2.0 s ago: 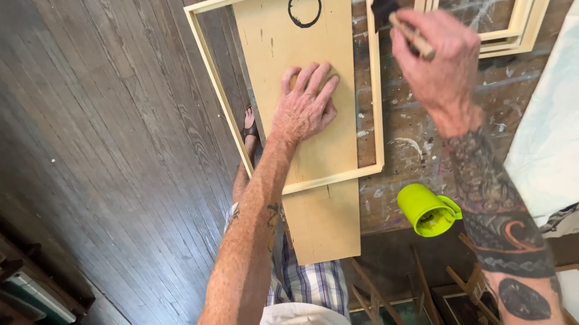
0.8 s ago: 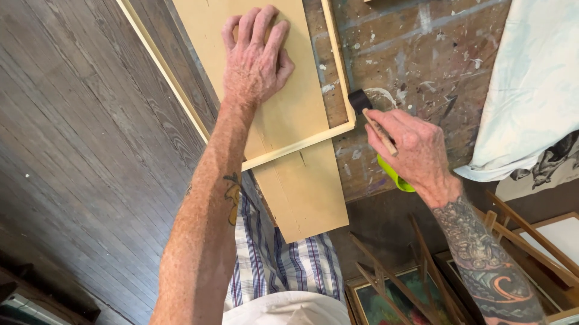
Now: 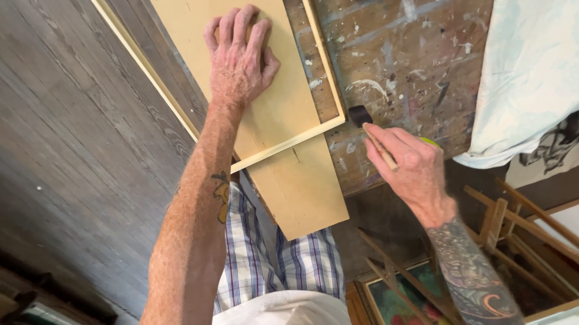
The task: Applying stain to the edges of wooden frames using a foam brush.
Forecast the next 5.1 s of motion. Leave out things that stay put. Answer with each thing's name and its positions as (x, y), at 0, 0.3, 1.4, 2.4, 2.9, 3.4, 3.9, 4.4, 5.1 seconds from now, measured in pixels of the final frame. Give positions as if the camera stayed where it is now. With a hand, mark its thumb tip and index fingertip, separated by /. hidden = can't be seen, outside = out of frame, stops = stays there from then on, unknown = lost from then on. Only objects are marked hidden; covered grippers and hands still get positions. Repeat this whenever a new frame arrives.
black foam brush with wooden handle: (373, 137) (374, 159) (346, 148) (323, 158) (304, 170) (286, 178) (261, 190) (252, 194) (242, 203)
left hand: (267, 53)/(264, 25) (266, 50)/(266, 23) (267, 40)/(275, 27) (274, 46)/(275, 28) unknown
right hand: (370, 138)/(366, 126) (369, 163)/(370, 147) (338, 150)/(348, 141) (315, 158)/(324, 151) (297, 170)/(303, 166) (282, 181)/(284, 177) (256, 191)/(257, 191) (248, 195)/(249, 195) (237, 208)/(237, 207)

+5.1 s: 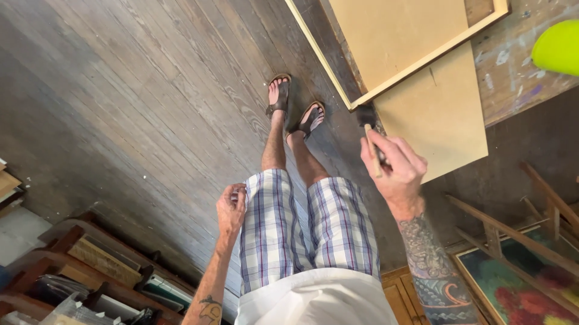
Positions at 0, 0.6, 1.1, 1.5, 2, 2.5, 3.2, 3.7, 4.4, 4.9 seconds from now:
black foam brush with wooden handle: (370, 138) (391, 74) (346, 94) (349, 88) (351, 92) (355, 92) (351, 96) (342, 54) (339, 12) outside
left hand: (241, 189)/(244, 187) (245, 187)/(249, 184) (261, 204)/(266, 202) (272, 205)/(277, 202) (278, 205)/(283, 203) (281, 205)/(285, 203) (281, 205)/(285, 203) (278, 204)/(283, 202) (268, 199)/(274, 197) (267, 198)/(272, 196)
right hand: (364, 145)/(366, 142) (382, 81)/(384, 69) (343, 103)/(347, 97) (347, 95)/(347, 90) (351, 100)/(347, 92) (357, 100)/(352, 93) (353, 101)/(350, 94) (343, 63)/(340, 57) (336, 29)/(337, 31) outside

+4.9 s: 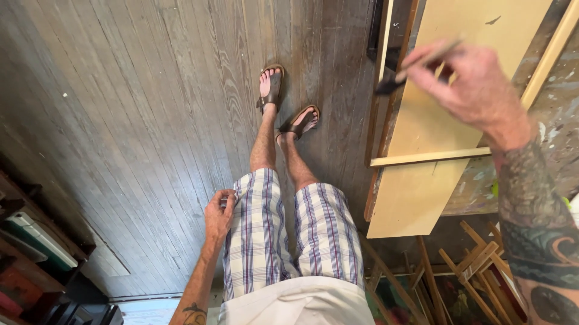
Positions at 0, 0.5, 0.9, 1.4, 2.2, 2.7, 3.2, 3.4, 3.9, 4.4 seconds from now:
black foam brush with wooden handle: (414, 68) (411, 82) (406, 77) outside outside outside outside outside outside outside
left hand: (231, 194)/(235, 193) (227, 188)/(232, 187) (224, 185)/(228, 184) (217, 178)/(223, 178) (211, 168)/(217, 168) stops
right hand: (412, 72)/(411, 69) (406, 86)/(402, 85) (405, 83)/(402, 78) outside outside outside outside outside outside outside

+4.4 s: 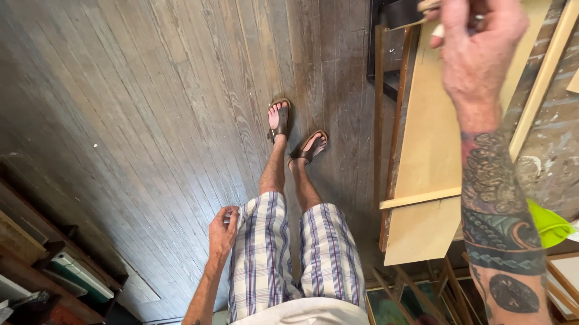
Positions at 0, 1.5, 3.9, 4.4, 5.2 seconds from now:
black foam brush with wooden handle: (427, 5) (465, 13) hidden hidden (578, 223)
left hand: (234, 212)/(238, 211) (236, 208)/(238, 206) (229, 202)/(230, 201) (231, 203)/(232, 201) (285, 182)/(288, 179)
right hand: outside (471, 9)/(465, 5) unknown

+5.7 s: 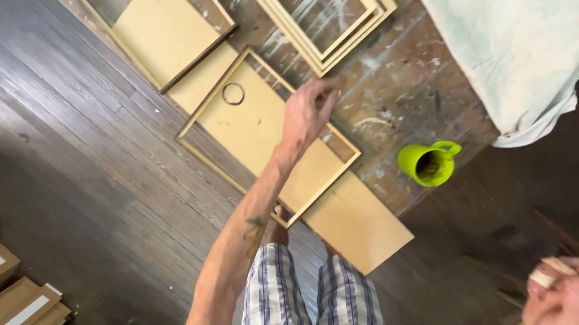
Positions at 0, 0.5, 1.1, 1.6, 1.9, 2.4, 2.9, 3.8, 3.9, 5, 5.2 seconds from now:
black foam brush with wooden handle: (554, 265) outside outside outside outside (509, 184) (448, 159) (447, 163) (448, 167) outside outside
medium unstained wooden frame: (321, 23) (311, 13) (307, 10) outside outside outside outside outside outside outside outside
left hand: (334, 92)/(337, 90) (345, 66)/(340, 40) (337, 60)/(338, 47) outside (437, 42)/(428, 42) outside outside outside outside outside outside
right hand: (561, 279)/(543, 299) outside outside outside outside (524, 183)/(519, 181) (443, 158)/(443, 153) (448, 168)/(448, 161) (450, 168)/(448, 162) outside outside

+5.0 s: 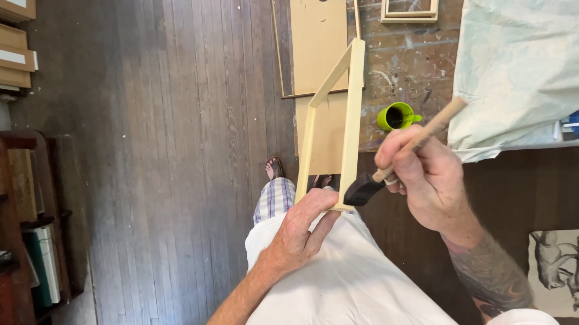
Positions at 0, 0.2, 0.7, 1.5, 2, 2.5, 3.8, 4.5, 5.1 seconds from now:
black foam brush with wooden handle: (404, 153) (394, 159) (411, 161) (410, 132) (407, 60) (397, 19) (378, 124) (392, 75) (425, 120)
medium unstained wooden frame: (330, 131) (325, 128) (330, 127) (335, 130) (331, 148) (333, 163) (317, 129) (323, 111) (293, 119)
left hand: (335, 214)/(341, 199) (336, 216)/(345, 202) (341, 218)/(348, 206) (347, 225)/(352, 213) (340, 248)/(351, 237) (337, 271)/(351, 262) (327, 109)/(319, 88) (325, 186)/(325, 173) (307, 193)/(305, 187)
right hand: (402, 154)/(384, 161) (392, 159)/(375, 167) (411, 162)/(392, 172) (404, 133)/(387, 143) (403, 57)/(389, 67) outside/(394, 7) (335, 146)/(369, 122) (336, 100)/(379, 63) (416, 127)/(396, 123)

